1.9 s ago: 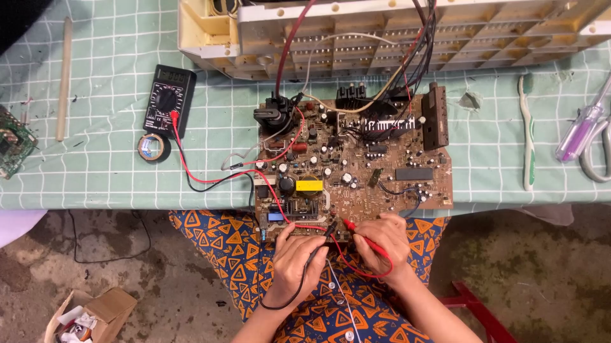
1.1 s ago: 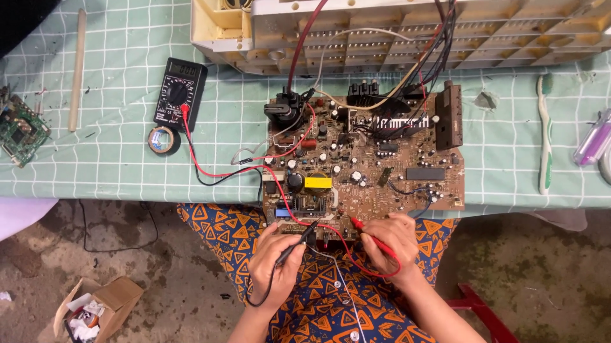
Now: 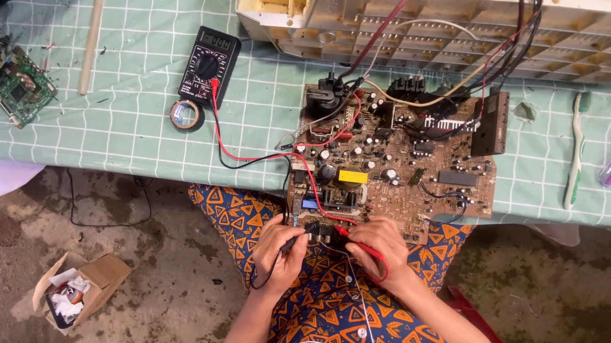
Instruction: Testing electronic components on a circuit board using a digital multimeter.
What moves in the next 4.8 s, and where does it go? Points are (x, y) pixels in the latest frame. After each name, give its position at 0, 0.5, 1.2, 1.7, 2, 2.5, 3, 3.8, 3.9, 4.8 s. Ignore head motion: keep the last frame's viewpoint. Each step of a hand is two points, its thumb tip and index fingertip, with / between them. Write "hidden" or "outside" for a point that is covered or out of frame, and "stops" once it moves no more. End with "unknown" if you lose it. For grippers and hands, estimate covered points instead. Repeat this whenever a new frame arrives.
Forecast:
red multimeter probe: (355, 240) (346, 232) (343, 230) (343, 229) (343, 230) (343, 230) (344, 229) (343, 229) (343, 228) (368, 212)
black multimeter probe: (297, 237) (290, 233) (293, 228) (297, 230) (286, 230) (290, 229) (294, 229) (297, 229) (294, 231) (295, 220)
left hand: (304, 238)/(303, 232) (297, 231)/(298, 228) (298, 224)/(298, 225) (302, 225)/(301, 225) (292, 226)/(294, 224) (294, 225)/(294, 223) (299, 225)/(298, 225) (302, 226)/(302, 224) (299, 227)/(300, 226) (296, 224)/(299, 217)
right hand: (348, 246)/(352, 239) (339, 238)/(342, 232) (336, 235)/(339, 230) (335, 235)/(340, 230) (336, 235)/(340, 230) (336, 234)/(340, 229) (336, 234)/(339, 228) (336, 233)/(339, 228) (336, 233)/(340, 227) (369, 223)/(369, 218)

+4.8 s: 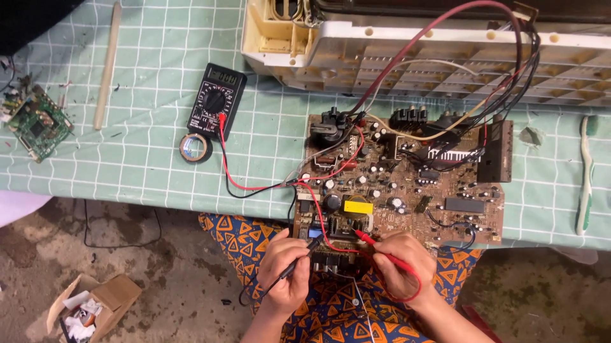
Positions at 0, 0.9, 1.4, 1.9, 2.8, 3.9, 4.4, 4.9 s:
red multimeter probe: (375, 245) (377, 234) (394, 229) (402, 232) (510, 219) (502, 214) (495, 214) (492, 215)
black multimeter probe: (303, 255) (311, 239) (337, 229) (341, 239) (419, 236) (461, 191) (458, 195) (460, 197)
left hand: (304, 260)/(307, 251) (312, 248)/(306, 231) (339, 234)/(332, 219) (351, 244)/(344, 239) (416, 245)/(407, 236) (455, 205)/(456, 195) stops
right hand: (377, 257)/(376, 250) (393, 254)/(383, 242) (408, 242)/(396, 235) (406, 235)/(398, 233) (525, 244)/(522, 238) (514, 238)/(507, 228) (493, 224)/(490, 224) (488, 224)/(486, 223)

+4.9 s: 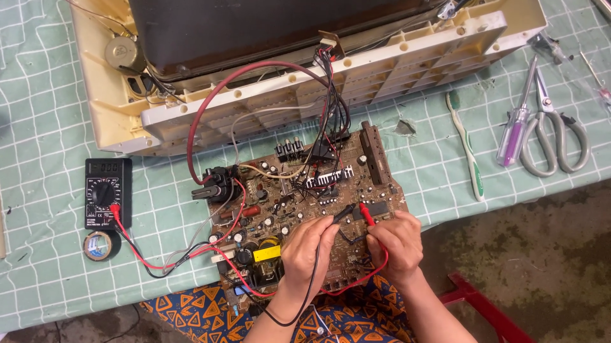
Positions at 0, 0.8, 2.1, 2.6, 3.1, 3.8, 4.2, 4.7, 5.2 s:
red multimeter probe: (372, 224) (397, 217) (403, 221) (406, 222) (405, 219) (415, 225) (412, 227) stops
black multimeter probe: (337, 218) (351, 221) (363, 211) (364, 211) (362, 213) (365, 210) (371, 212) stops
left hand: (337, 228)/(331, 218) (345, 231)/(342, 223) (359, 222)/(351, 212) (355, 223)/(352, 213) (355, 224)/(346, 214) (352, 222)/(352, 207) (359, 225)/(361, 211) (361, 228)/(369, 217) (361, 229)/(369, 219)
right hand: (369, 235)/(370, 233) (402, 235)/(401, 229) (401, 233)/(401, 223) (404, 236)/(403, 223) (402, 237)/(400, 223) (413, 242)/(410, 232) (406, 240)/(406, 233) (397, 237)/(401, 231) (400, 239)/(402, 232)

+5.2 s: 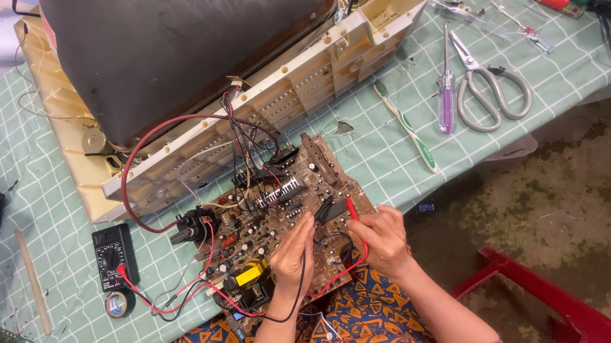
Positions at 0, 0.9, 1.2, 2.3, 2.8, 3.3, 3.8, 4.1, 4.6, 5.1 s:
red multimeter probe: (354, 217) (369, 217) (369, 219) (368, 225) (368, 224) (369, 223) (367, 235) (331, 287) outside (287, 342)
black multimeter probe: (320, 212) (327, 217) (327, 218) (331, 219) (331, 221) (330, 223) (321, 236) (275, 317) outside outside
left hand: (315, 231)/(312, 220) (320, 234)/(319, 225) (321, 234)/(320, 226) (324, 233)/(324, 225) (324, 233)/(324, 224) (327, 235)/(321, 223) (318, 249)/(310, 239) (261, 327)/(257, 319) outside outside
right hand: (349, 230)/(350, 223) (361, 227)/(362, 223) (362, 229)/(362, 225) (361, 233)/(362, 230) (360, 234)/(361, 229) (364, 235)/(363, 228) (367, 251)/(367, 243) (339, 310)/(334, 292) outside outside/(284, 338)

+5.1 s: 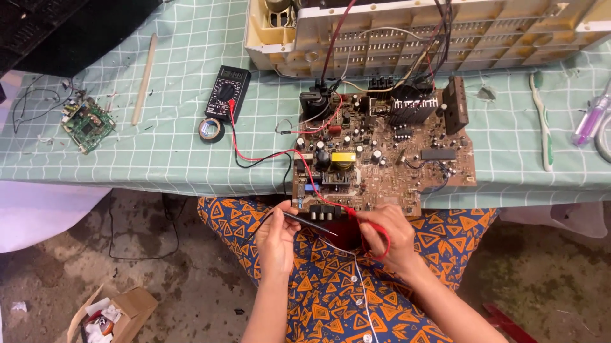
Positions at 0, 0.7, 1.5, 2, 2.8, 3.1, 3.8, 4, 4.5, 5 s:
red multimeter probe: (361, 218) (374, 215) (385, 186) (388, 177) (388, 167) (390, 165) (392, 165) stops
black multimeter probe: (305, 222) (307, 220) (323, 185) (342, 177) (348, 173) (354, 170) (357, 170) (357, 170) (358, 168) (359, 162)
left hand: (279, 211)/(290, 202) (278, 215)/(282, 203) (312, 192)/(310, 183) (336, 189)/(334, 183) (342, 191)/(342, 181) (351, 189)/(353, 178) (353, 188)/(354, 177) (351, 187)/(353, 177) (352, 188)/(353, 175) (353, 180)/(355, 167)
right hand: (362, 225)/(357, 215) (375, 217)/(368, 211) (388, 193)/(382, 190) (389, 184)/(387, 181) (386, 172)/(387, 169) (388, 169)/(388, 167) (391, 171)/(391, 170) stops

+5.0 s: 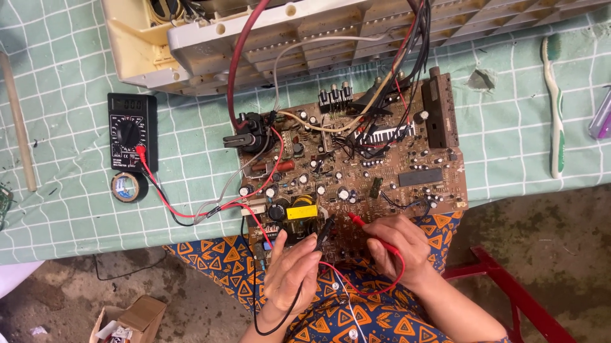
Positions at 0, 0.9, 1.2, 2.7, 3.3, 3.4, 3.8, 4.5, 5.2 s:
red multimeter probe: (369, 230) (370, 232) (371, 232) (395, 237) (402, 240) (401, 240) (400, 241) (348, 206) (325, 194)
black multimeter probe: (322, 237) (320, 235) (321, 235) (349, 238) (355, 241) (356, 242) (356, 243) (269, 217) (258, 205)
left hand: (318, 261)/(316, 254) (319, 259)/(316, 251) (319, 254)/(312, 247) (346, 256)/(344, 249) (352, 260)/(351, 253) (356, 258)/(354, 253) (356, 257)/(353, 253) (270, 231)/(261, 227) (260, 218)/(252, 212)
right hand: (369, 243)/(367, 232) (367, 243)/(366, 231) (368, 242)/(365, 233) (395, 245)/(392, 235) (402, 247)/(398, 238) (401, 247)/(399, 240) (398, 246)/(396, 238) (353, 229)/(353, 203) (331, 206)/(330, 198)

